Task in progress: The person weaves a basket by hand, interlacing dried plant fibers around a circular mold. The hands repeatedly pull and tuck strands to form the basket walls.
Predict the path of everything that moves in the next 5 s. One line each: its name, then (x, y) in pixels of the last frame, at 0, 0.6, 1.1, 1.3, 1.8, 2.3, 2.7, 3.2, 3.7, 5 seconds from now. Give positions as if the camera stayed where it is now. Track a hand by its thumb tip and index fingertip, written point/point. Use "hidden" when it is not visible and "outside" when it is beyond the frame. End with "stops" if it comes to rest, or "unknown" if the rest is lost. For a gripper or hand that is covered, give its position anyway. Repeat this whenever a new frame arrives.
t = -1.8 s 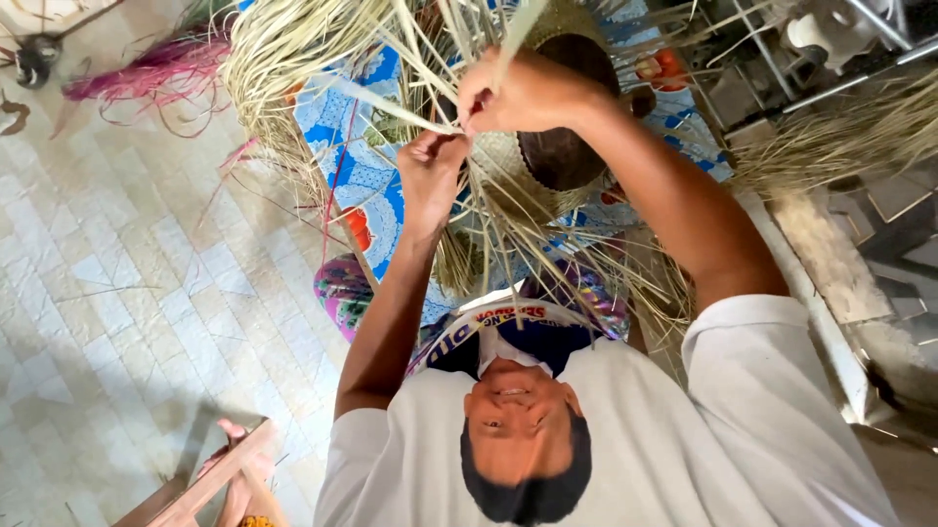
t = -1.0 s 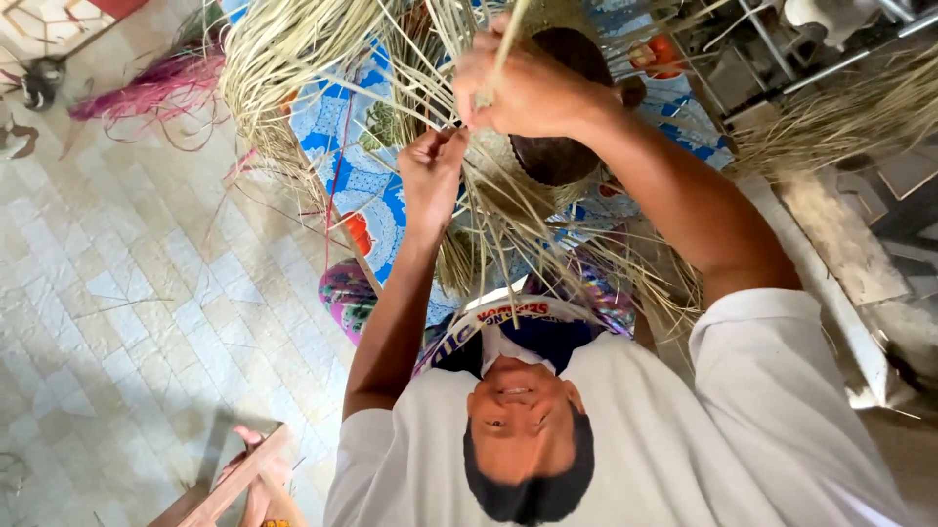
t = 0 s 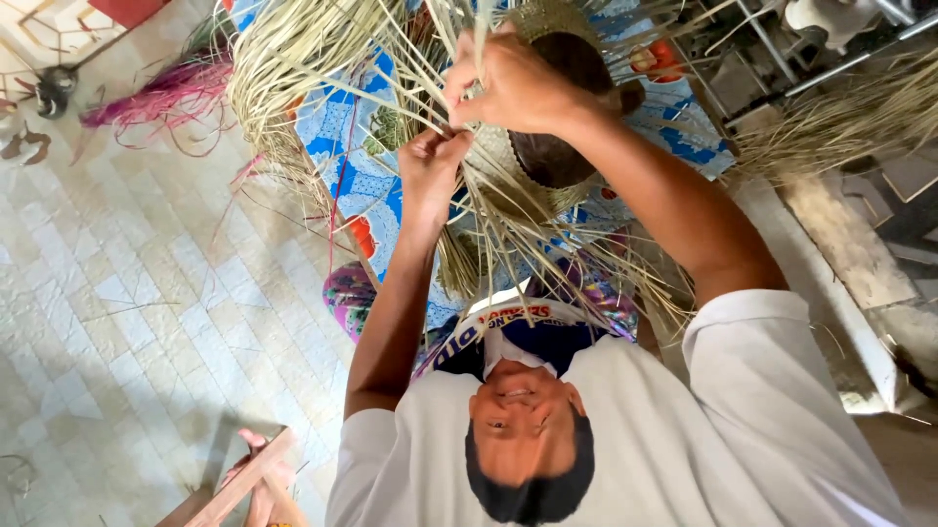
left hand: (469, 138)/(458, 155) (472, 129)/(478, 134) (470, 130)/(458, 151) (470, 130)/(470, 141) (479, 136)/(479, 138) (484, 137)/(464, 140) (476, 130)/(460, 150) (473, 136)/(456, 152) (452, 148)/(455, 147) (451, 145)/(457, 143)
right hand: (450, 120)/(460, 119) (475, 116)/(488, 119) (448, 107)/(470, 106) (457, 122)/(474, 122) (528, 202)/(524, 208) (496, 133)/(468, 126) (488, 125)/(503, 113) (428, 258)/(413, 255) (515, 112)/(504, 112) (447, 134)/(480, 129)

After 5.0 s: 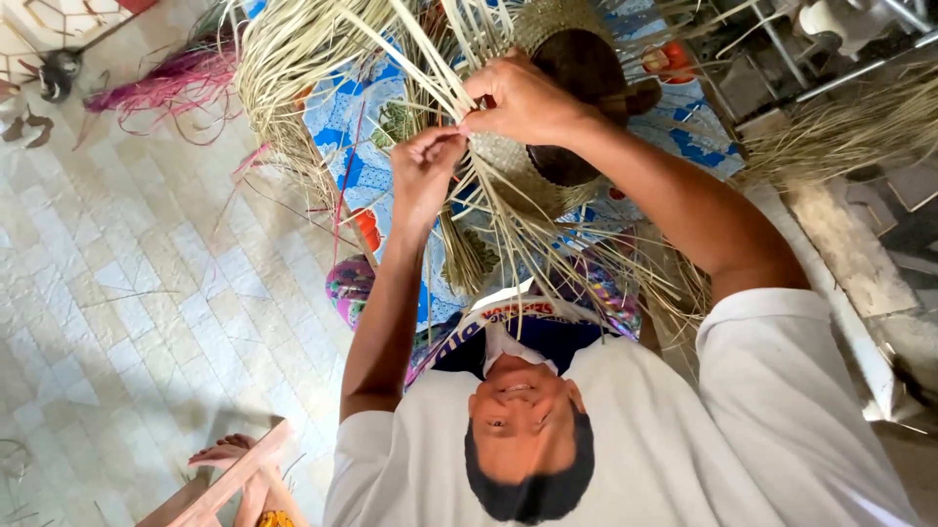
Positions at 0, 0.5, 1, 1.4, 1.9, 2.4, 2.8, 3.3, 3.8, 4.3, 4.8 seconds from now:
left hand: (462, 140)/(469, 139) (468, 138)/(478, 148) (470, 136)/(481, 139) (472, 135)/(482, 144) (473, 130)/(475, 136) (480, 129)/(481, 142) (478, 125)/(484, 129) (477, 126)/(479, 132) (482, 119)/(489, 132) (484, 123)/(481, 122) (480, 121)/(474, 126)
right hand: (459, 130)/(493, 125) (483, 153)/(477, 155) (463, 123)/(477, 122) (493, 149)/(485, 151) (458, 120)/(470, 104) (493, 142)/(491, 141) (460, 111)/(466, 98) (483, 131)/(488, 126) (466, 99)/(469, 98) (473, 108)/(483, 106) (501, 197)/(508, 208)

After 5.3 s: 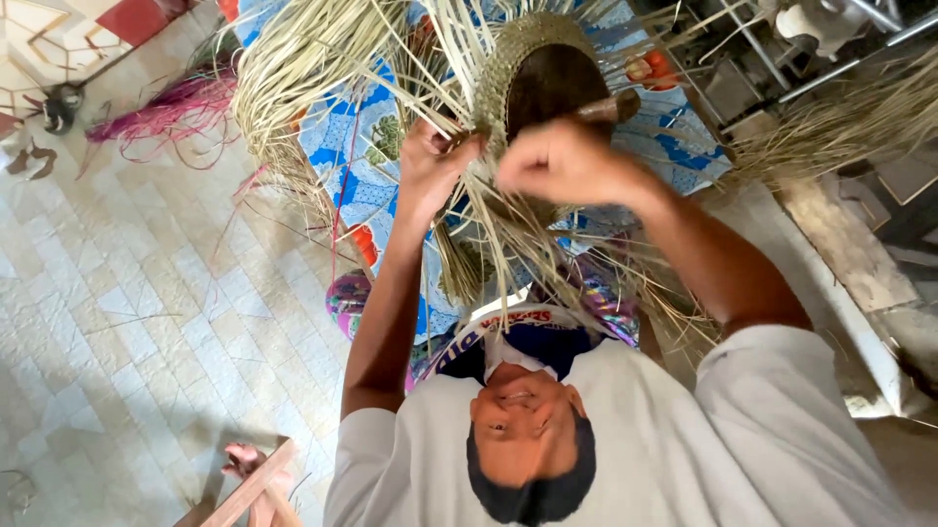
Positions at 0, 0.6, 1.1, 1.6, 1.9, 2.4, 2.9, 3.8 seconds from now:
left hand: (474, 143)/(455, 126) (473, 130)/(458, 129) (448, 137)/(444, 147) (450, 145)/(454, 147) (452, 146)/(453, 152) (446, 146)/(458, 151) (452, 143)/(460, 141) (451, 142)/(459, 143)
right hand: (509, 182)/(503, 188) (490, 138)/(484, 127) (428, 253)/(412, 243) (505, 132)/(488, 121) (480, 156)/(459, 138) (444, 131)/(445, 129) (448, 131)/(453, 125) (455, 135)/(466, 132)

